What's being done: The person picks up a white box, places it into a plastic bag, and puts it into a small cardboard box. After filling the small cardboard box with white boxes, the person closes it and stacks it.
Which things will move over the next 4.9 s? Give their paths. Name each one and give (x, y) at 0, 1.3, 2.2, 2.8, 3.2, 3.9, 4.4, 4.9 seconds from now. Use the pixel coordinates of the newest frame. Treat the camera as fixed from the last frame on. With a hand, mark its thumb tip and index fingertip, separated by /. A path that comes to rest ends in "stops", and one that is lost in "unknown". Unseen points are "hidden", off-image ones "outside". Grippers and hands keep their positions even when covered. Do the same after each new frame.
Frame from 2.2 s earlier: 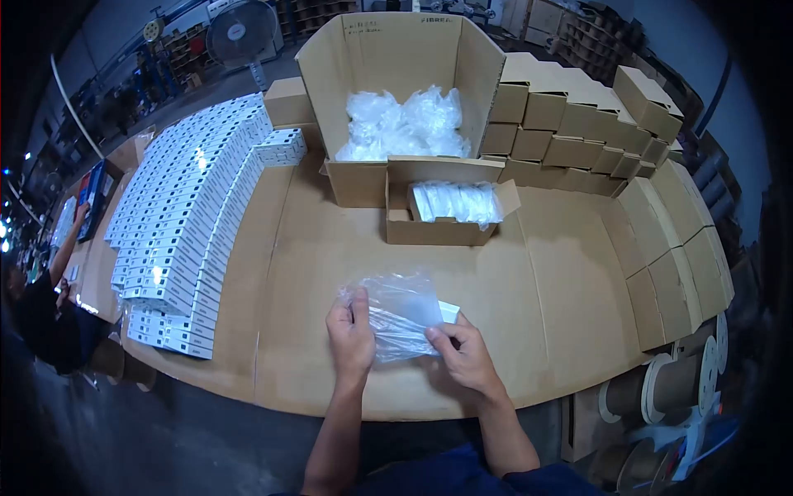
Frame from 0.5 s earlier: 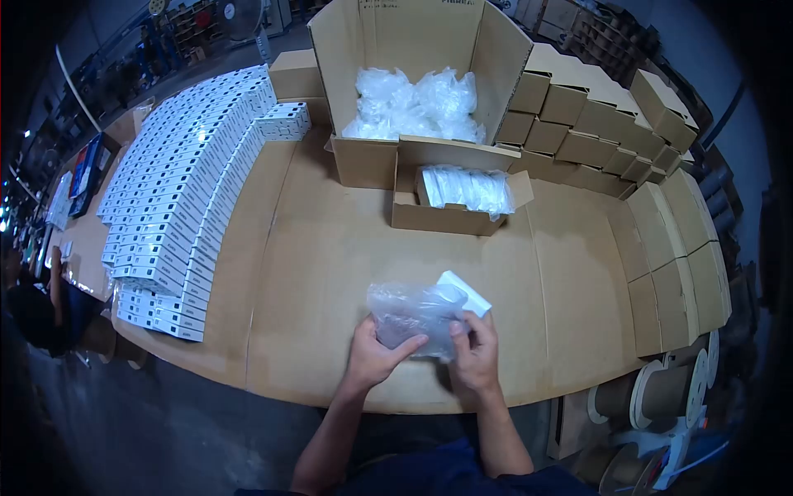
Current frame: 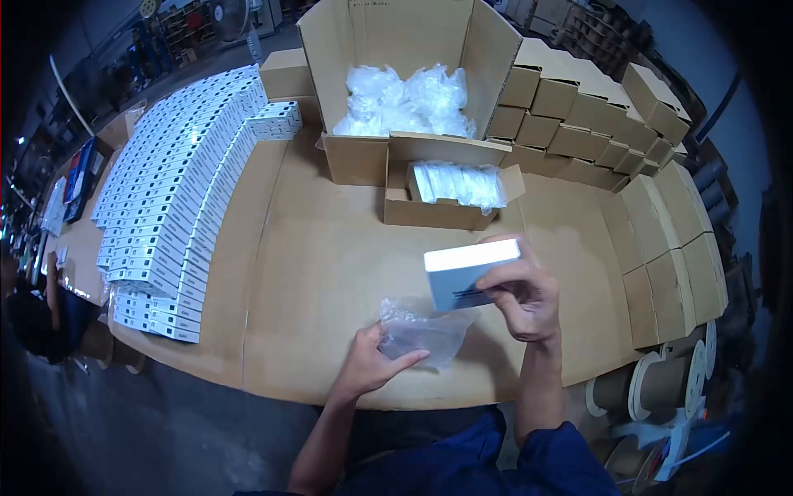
small white box: (471, 275) (430, 292) (407, 294) (401, 283) (401, 312) (407, 312) stops
clear plastic bag: (424, 332) (414, 336) (410, 346) (403, 330) (401, 308) (406, 307) (405, 305) (408, 300)
left hand: (423, 353)/(413, 325) (418, 351)/(410, 320) (383, 316)/(391, 301) (364, 305)/(381, 296) (355, 296)/(377, 288) (377, 290)/(391, 289) (381, 299)/(397, 294) (379, 290)/(393, 288)
right hand: (482, 290)/(480, 283) (456, 297)/(440, 299) (434, 297)/(415, 278) (436, 298)/(435, 295) (440, 299)/(438, 297) (408, 315)/(420, 277) (419, 316)/(418, 302) (418, 328)/(412, 309)

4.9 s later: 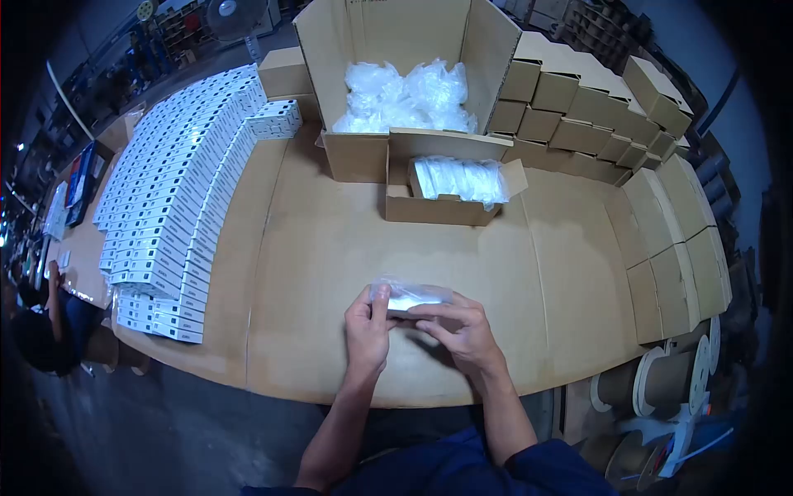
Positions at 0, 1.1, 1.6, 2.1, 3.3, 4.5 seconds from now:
small white box: (411, 304) (400, 301) (419, 164) (413, 173) stops
clear plastic bag: (410, 298) (396, 301) (419, 159) (414, 171) stops
small white box: hidden hidden hidden hidden (260, 117) (321, 88)
left hand: (381, 288)/(395, 285) (395, 314)/(401, 292) (370, 239)/(387, 197) (368, 233)/(389, 193) (263, 149)/(259, 129) (285, 137)/(287, 115)
right hand: (421, 326)/(415, 307) (430, 315)/(423, 301) (432, 188)/(442, 176) (415, 184)/(422, 182) (290, 148)/(293, 115) (328, 106)/(315, 107)

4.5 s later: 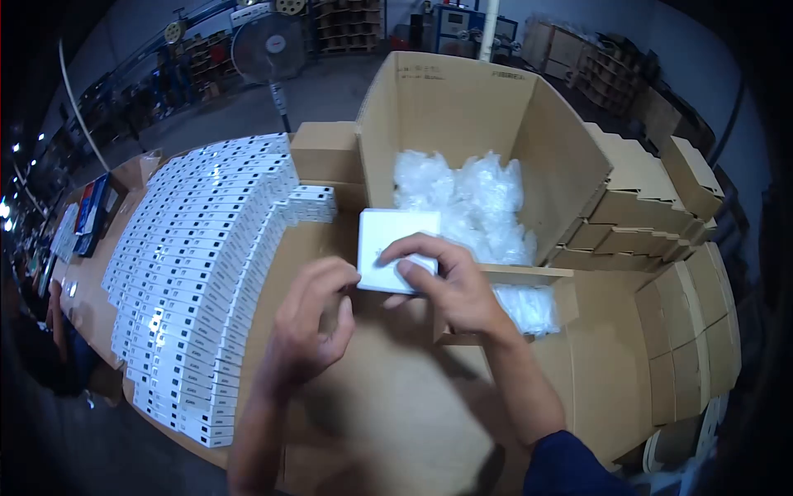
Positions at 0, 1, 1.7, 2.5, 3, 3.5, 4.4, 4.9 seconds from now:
small white box: (398, 250) (544, 167) (528, 357) (494, 461) (494, 437) (483, 447) (541, 437) (484, 476)
clear plastic bag: hidden (481, 160) (469, 392) (435, 461) (452, 463) (458, 463) (455, 448) (461, 455)
left hand: (347, 300)/(353, 281) (459, 165)/(453, 171) (457, 349)/(447, 338) (432, 454)/(426, 444) (421, 453)/(410, 441) (453, 444)/(447, 443) (456, 463)/(440, 440) (463, 464)/(441, 439)
right hand: (400, 263)/(383, 259) (509, 172)/(521, 155) (500, 364)/(510, 371) (476, 485)/(474, 447) (476, 448)/(477, 443) (472, 458)/(474, 453) (544, 433)/(548, 419) (506, 460)/(488, 457)

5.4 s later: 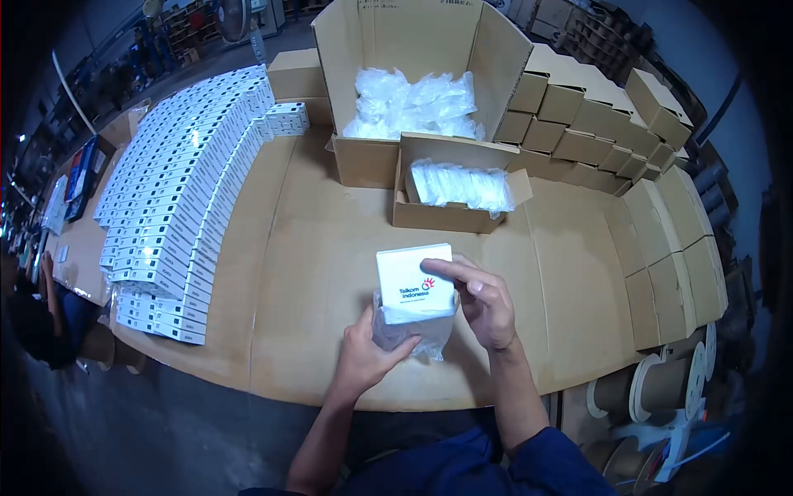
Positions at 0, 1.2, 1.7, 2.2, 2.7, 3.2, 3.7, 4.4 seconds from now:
small white box: (416, 283) (408, 306) (408, 314) (409, 307) (406, 316) (404, 305) (431, 178) (406, 178)
clear plastic bag: (414, 327) (406, 303) (408, 310) (407, 302) (406, 313) (400, 306) (431, 173) (408, 177)
left hand: (417, 338)/(396, 299) (366, 307)/(382, 282) (391, 312)/(397, 301) (378, 298)/(391, 296) (370, 297)/(375, 283) (397, 315)/(399, 298) (376, 244)/(390, 204) (378, 222)/(389, 204)
right hand: (472, 285)/(426, 267) (443, 299)/(442, 285) (422, 319)/(418, 307) (425, 327)/(420, 310) (418, 325)/(415, 304) (427, 317)/(423, 296) (445, 200)/(455, 187) (405, 186)/(409, 175)

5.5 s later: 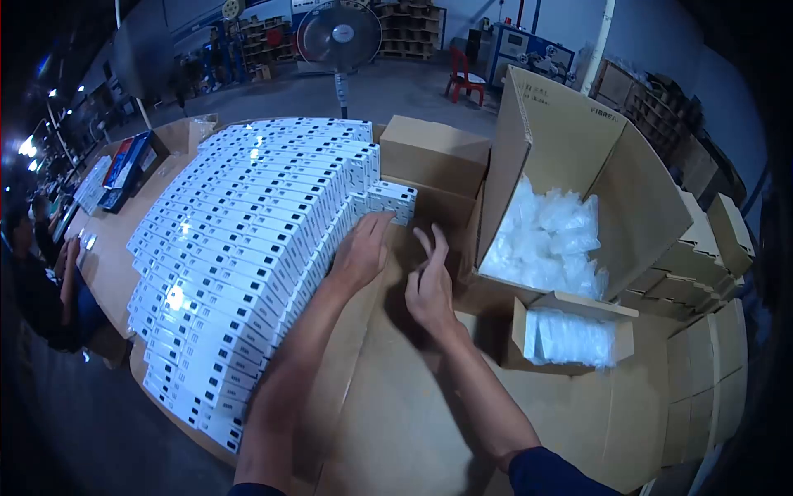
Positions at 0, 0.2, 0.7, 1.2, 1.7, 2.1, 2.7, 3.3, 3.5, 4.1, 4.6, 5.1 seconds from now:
small white box: (388, 208) (389, 203) (388, 220) (548, 278) (660, 214) (667, 227) (604, 417) (600, 459) (575, 460) (567, 457) (560, 458) (546, 469)
clear plastic bag: hidden hidden hidden hidden (578, 225) (611, 229) (566, 445) (529, 476) (534, 485) (539, 489) (533, 487) (522, 476)
left hand: (382, 243)/(392, 214) (386, 225)/(398, 195) (378, 236)/(382, 217) (492, 325)/(520, 306) (582, 235)/(580, 220) (592, 209)/(585, 204) (528, 435)/(530, 409) (522, 463)/(515, 464) (526, 466)/(519, 466) (542, 480)/(555, 472) (537, 475)/(544, 468) (520, 453)/(513, 458)
right hand: (419, 275)/(439, 226) (412, 234)/(432, 191) (407, 248)/(432, 207) (537, 304)/(518, 290) (670, 214)/(643, 198) (646, 235)/(652, 210) (608, 416)/(584, 420) (558, 491)/(573, 462) (552, 478)/(553, 468) (544, 472)/(545, 466) (541, 470)/(540, 466) (530, 482)/(532, 475)

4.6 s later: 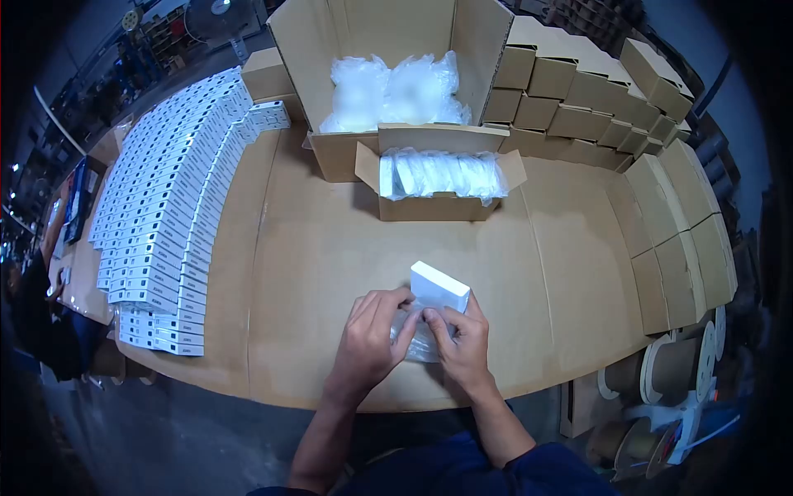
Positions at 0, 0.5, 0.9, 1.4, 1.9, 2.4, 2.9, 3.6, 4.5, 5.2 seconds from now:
small white box: (437, 293) (434, 311) (452, 295) (448, 294) (453, 280) (417, 284) (412, 290) (398, 292) (401, 307) (400, 315)
clear plastic bag: (418, 332) (408, 323) (406, 290) (402, 304) (418, 321) (423, 326) (416, 328) (398, 317) (399, 307) (398, 310)
left hand: (413, 314)/(410, 300) (386, 289)/(384, 298) (384, 304)/(377, 291) (411, 323)/(396, 300) (419, 334)/(406, 311) (422, 338)/(404, 310) (419, 336)/(402, 304) (355, 303)/(371, 282) (352, 304)/(368, 300) (375, 304)/(391, 302)
right hand: (426, 313)/(427, 309) (425, 332)/(429, 325) (435, 314)/(439, 312) (438, 322)/(436, 311) (469, 302)/(467, 286) (448, 291)/(427, 289) (434, 277)/(437, 254) (432, 299)/(433, 295) (434, 306)/(434, 296) (419, 312)/(413, 301)

